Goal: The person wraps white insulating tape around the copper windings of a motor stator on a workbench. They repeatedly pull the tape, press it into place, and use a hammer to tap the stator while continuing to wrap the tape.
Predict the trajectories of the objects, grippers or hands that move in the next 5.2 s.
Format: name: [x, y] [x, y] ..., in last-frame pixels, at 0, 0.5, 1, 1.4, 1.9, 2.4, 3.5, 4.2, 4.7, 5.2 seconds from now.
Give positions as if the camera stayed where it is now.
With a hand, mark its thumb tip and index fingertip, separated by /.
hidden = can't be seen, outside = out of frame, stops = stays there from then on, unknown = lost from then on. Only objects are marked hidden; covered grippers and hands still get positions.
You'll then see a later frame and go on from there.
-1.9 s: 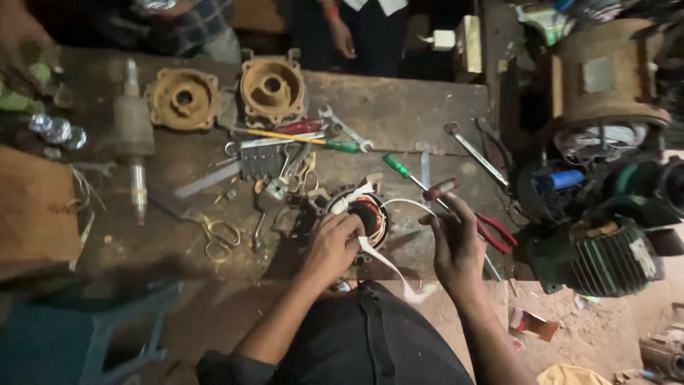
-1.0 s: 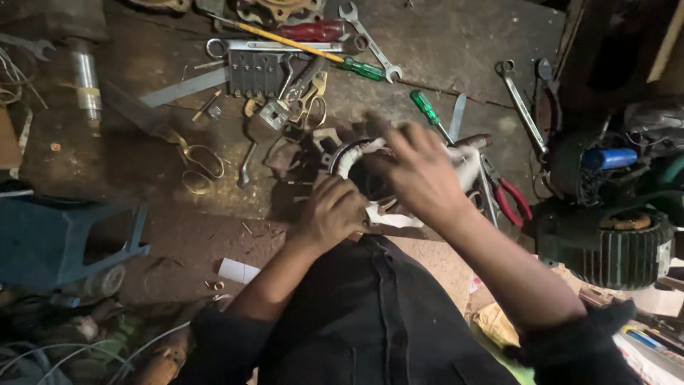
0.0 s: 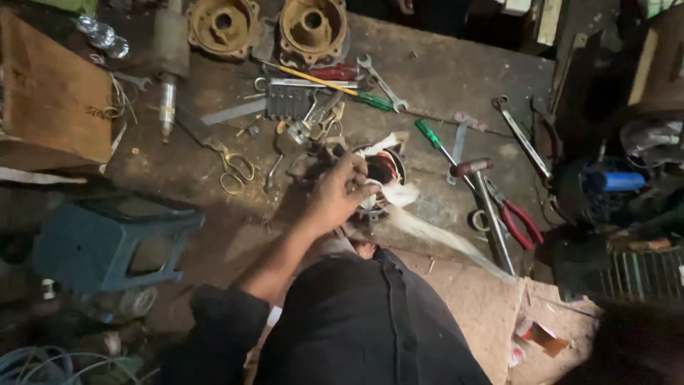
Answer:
white insulating tape strip: [417, 222] [394, 219] [378, 230] [381, 235] [420, 241] [379, 252] [380, 239] [368, 239] [376, 246] [403, 245]
red-headed hammer with metal handle: [486, 203] [486, 203] [486, 203] [486, 203] [485, 191] [484, 186] [423, 166] [474, 183] [481, 188] [481, 188]
left hand: [373, 188]/[363, 170] [382, 205]/[381, 166] [368, 217]/[382, 199] [375, 219]/[385, 195] [350, 208]/[360, 218] [347, 196]/[359, 216] [354, 212]/[360, 226] [338, 198]/[343, 213] [333, 190]/[342, 214] [368, 258]/[376, 244]
right hand: [563, 282]/[566, 273] [405, 234]/[402, 228] [386, 274]/[382, 274] [350, 307]/[364, 292] [462, 202]/[465, 190] [479, 199]/[470, 172] [441, 177]/[420, 172] [482, 188]/[475, 165] [345, 140]/[356, 88] [403, 195]/[394, 210]

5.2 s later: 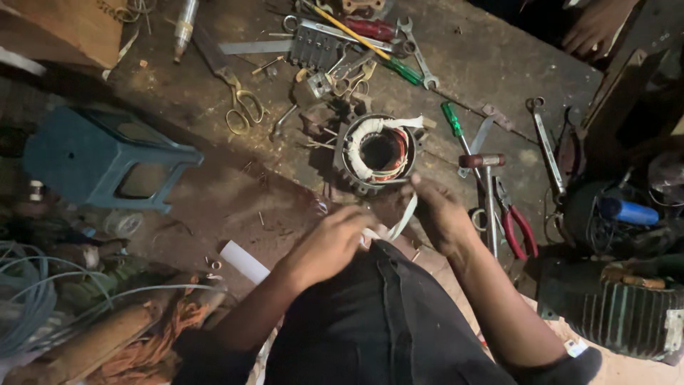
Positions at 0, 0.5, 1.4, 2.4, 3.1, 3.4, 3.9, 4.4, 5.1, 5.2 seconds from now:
white insulating tape strip: [398, 227] [388, 230] [407, 197] [406, 196] [505, 246] [439, 234] [408, 188] [383, 169] [384, 182] [386, 181]
curved wire lacing needle: hidden hidden hidden hidden hidden hidden [422, 148] [406, 151] [386, 155] hidden
left hand: [361, 232]/[371, 220] [365, 221]/[375, 211] [366, 197]/[379, 183] [373, 175]/[380, 162] [378, 188]/[380, 182] [371, 171]/[376, 164] [365, 171]/[372, 160] [369, 175]/[371, 164] [369, 186]/[374, 178] [373, 182]/[374, 176]
right hand: [410, 178]/[397, 191] [392, 245]/[392, 226] [397, 201]/[410, 191] [415, 215]/[423, 197] [578, 335]/[576, 307] [569, 274]/[600, 227] [460, 158]/[462, 148] [406, 169]/[403, 149] [413, 173]/[403, 153] [412, 162]/[398, 144]

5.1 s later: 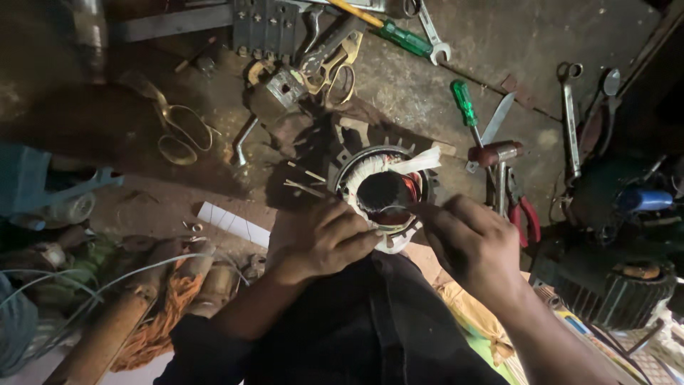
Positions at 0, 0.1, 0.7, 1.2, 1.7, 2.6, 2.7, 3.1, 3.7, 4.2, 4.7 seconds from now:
white insulating tape strip: [393, 242] [395, 242] [421, 235] [427, 230] [413, 252] [394, 298] [398, 312] [408, 263] [377, 263] [379, 252] [383, 251]
red-headed hammer with metal handle: [500, 180] [500, 180] [500, 180] [500, 180] [500, 180] [500, 180] [500, 180] [496, 168] [457, 232] [505, 191] [472, 154]
curved wire lacing needle: [393, 207] hidden hidden hidden hidden [435, 302] [435, 302] hidden hidden hidden hidden
left hand: [374, 241]/[380, 235] [378, 236]/[379, 234] [392, 218]/[388, 204] [405, 219]/[393, 199] [393, 226]/[386, 199] [389, 255]/[403, 235] [392, 275]/[403, 255] [347, 225]/[362, 234] [344, 205]/[357, 236] [349, 208]/[364, 223] [351, 211]/[361, 227]
right hand: [428, 227]/[416, 207] [426, 215]/[409, 196] [394, 243]/[413, 224] [469, 310]/[464, 290] [409, 277]/[417, 229] [354, 377]/[360, 356] outside/[373, 378] [480, 219]/[507, 194] [473, 291]/[456, 276] [499, 256]/[484, 237] [489, 223]/[464, 198]

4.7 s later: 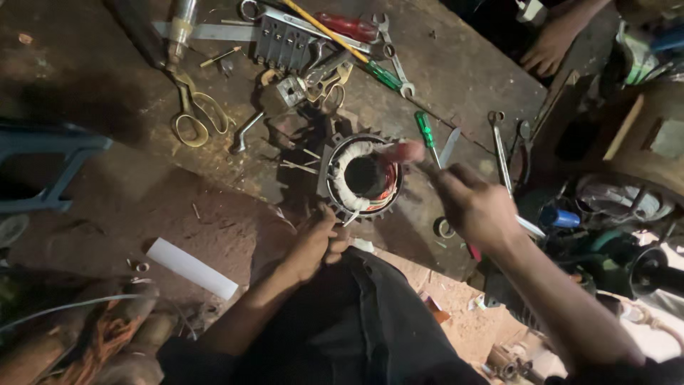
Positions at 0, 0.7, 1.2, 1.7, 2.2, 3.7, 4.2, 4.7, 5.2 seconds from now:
white insulating tape strip: [358, 242] [354, 242] [349, 242] [325, 252] [326, 233] [355, 271] [362, 266] [359, 253] [348, 261]
red-headed hammer with metal handle: [427, 171] [461, 153] [466, 182] [466, 187] stops
motor stator with copper windings: [363, 175] [363, 175] [363, 175] [372, 186] [376, 189] [381, 188] stops
left hand: [331, 203]/[338, 221] [328, 201]/[334, 222] [323, 188]/[331, 215] [335, 172]/[333, 202] [334, 207]/[340, 214] [329, 256]/[349, 244] [343, 288]/[364, 286] [334, 235]/[348, 228] [331, 261]/[341, 259]
right hand: [446, 197]/[427, 172] [459, 175]/[458, 147] [451, 153]/[463, 129] [432, 180]/[430, 163] [382, 188]/[406, 156] [342, 317]/[335, 303] [356, 278]/[357, 247] [355, 263]/[364, 244] [349, 263]/[352, 242]

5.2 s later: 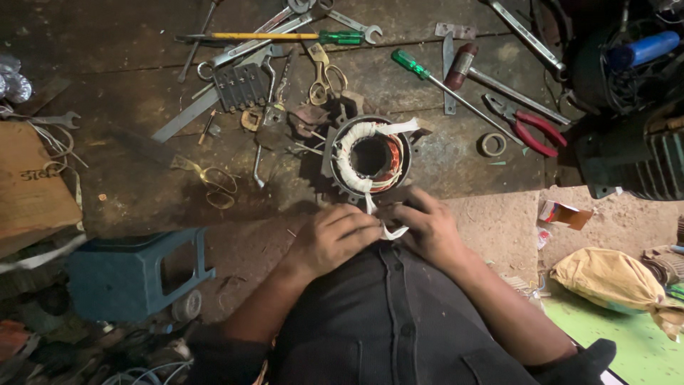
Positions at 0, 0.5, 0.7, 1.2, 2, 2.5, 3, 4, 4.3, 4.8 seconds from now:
white insulating tape strip: [387, 229] [415, 197] [416, 191] [403, 183] [426, 217] [499, 196] [436, 194] [403, 182] stops
left hand: [371, 236]/[377, 231] [369, 211]/[377, 196] [368, 207]/[372, 191] [373, 190]/[375, 176] [375, 188]/[380, 172] [377, 184]/[378, 164] [371, 173]/[374, 165] [379, 188]/[379, 179] [377, 192]/[377, 189] [381, 190]/[376, 185]
right hand: [391, 229]/[381, 211] [415, 198]/[409, 191] [413, 193]/[410, 183] [402, 188]/[398, 170] [447, 240]/[447, 234] [610, 202]/[621, 185] [494, 135]/[501, 107] [415, 137]/[405, 124] [407, 154]/[389, 138] [396, 152]/[375, 143]

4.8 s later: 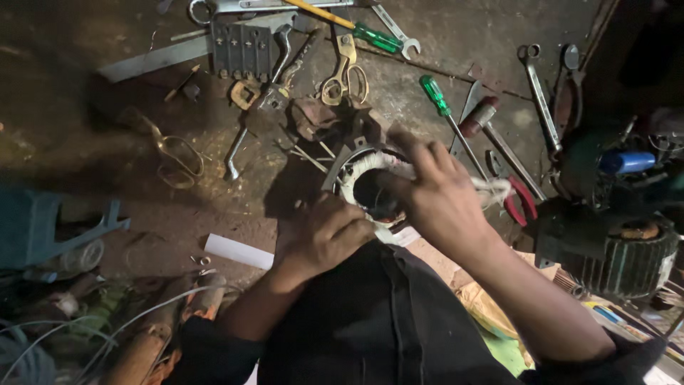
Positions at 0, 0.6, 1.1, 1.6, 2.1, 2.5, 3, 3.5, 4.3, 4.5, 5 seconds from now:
white insulating tape strip: [398, 235] [438, 181] [414, 206] [419, 260] [389, 249] [407, 256] [413, 267] [435, 251] [418, 265] [409, 263] [401, 264]
red-headed hammer with metal handle: [498, 142] [498, 142] [498, 142] [498, 142] [498, 142] [498, 142] [498, 142] [498, 142] [451, 196] [461, 216] [480, 191]
left hand: [374, 231]/[372, 227] [380, 209]/[377, 203] [384, 210]/[379, 194] [381, 212]/[381, 205] [385, 231]/[390, 211] [382, 227]/[378, 216] [392, 223]/[381, 212] [342, 220]/[363, 233] [357, 210]/[373, 229] [360, 211]/[373, 231] [364, 219]/[368, 235]
right hand: [402, 198]/[383, 181] [378, 244]/[392, 219] [416, 268]/[401, 254] [519, 345]/[508, 328] [374, 242]/[377, 220] [426, 281]/[421, 285] [408, 350]/[400, 329] [480, 189]/[479, 180] [481, 240]/[456, 230] [489, 237]/[468, 230] [496, 227]/[477, 218]

